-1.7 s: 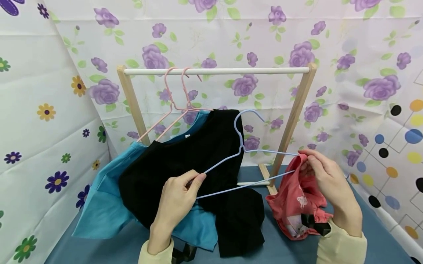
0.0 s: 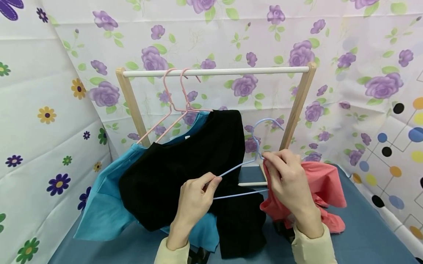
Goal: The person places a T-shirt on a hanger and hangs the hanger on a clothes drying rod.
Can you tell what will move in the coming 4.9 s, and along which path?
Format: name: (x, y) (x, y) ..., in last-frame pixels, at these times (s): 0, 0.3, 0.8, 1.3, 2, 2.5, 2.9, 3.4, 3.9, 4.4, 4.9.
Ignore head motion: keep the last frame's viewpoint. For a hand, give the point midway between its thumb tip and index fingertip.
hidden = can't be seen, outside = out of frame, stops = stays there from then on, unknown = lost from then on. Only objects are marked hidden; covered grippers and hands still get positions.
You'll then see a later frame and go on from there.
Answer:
light blue clothes hanger: (258, 158) (264, 160) (274, 160) (303, 154) (306, 156) (312, 155) (324, 153) (314, 153) (300, 153) (286, 157) (275, 159)
coral pink printed T-shirt: (316, 191) (318, 191) (320, 191) (297, 201) (296, 203) (299, 202) (299, 198) (283, 196) (272, 196) (270, 198) (269, 199)
left hand: (217, 181) (224, 183) (231, 182) (193, 163) (262, 202) (258, 208) (238, 193) (211, 178) (202, 175) (218, 177) (223, 178)
right hand: (259, 157) (258, 162) (265, 162) (290, 154) (292, 155) (298, 156) (312, 156) (300, 152) (290, 157) (273, 156) (263, 159)

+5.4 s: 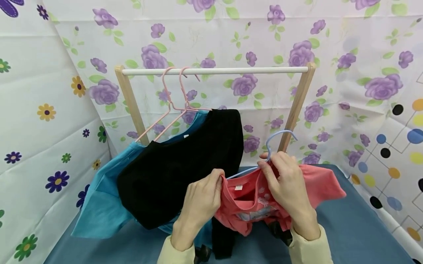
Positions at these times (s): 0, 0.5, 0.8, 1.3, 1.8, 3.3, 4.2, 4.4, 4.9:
light blue clothes hanger: (268, 160) (256, 160) (247, 157) (242, 152) (233, 148) (261, 145) (205, 117) (196, 115) (197, 116)
coral pink printed T-shirt: (262, 200) (259, 201) (254, 199) (250, 198) (242, 197) (254, 198) (221, 184) (216, 184) (216, 185)
left hand: (220, 176) (206, 170) (197, 168) (197, 169) (186, 166) (200, 175) (156, 165) (148, 165) (145, 166)
right hand: (255, 162) (261, 162) (263, 162) (266, 160) (273, 158) (302, 153) (294, 147) (287, 145) (276, 147)

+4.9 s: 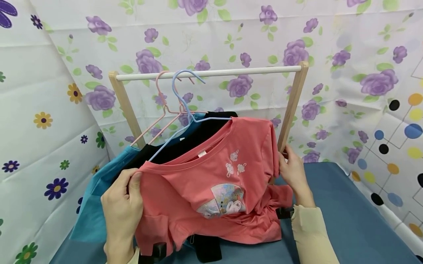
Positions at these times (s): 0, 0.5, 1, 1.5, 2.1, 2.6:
light blue clothes hanger: (192, 119) (192, 116) (203, 102) (205, 102) (204, 112) hidden
coral pink printed T-shirt: (213, 187) (211, 185) (213, 175) (213, 174) (214, 180) hidden
left hand: (141, 170) (144, 167) (153, 146) (157, 141) (158, 150) unknown

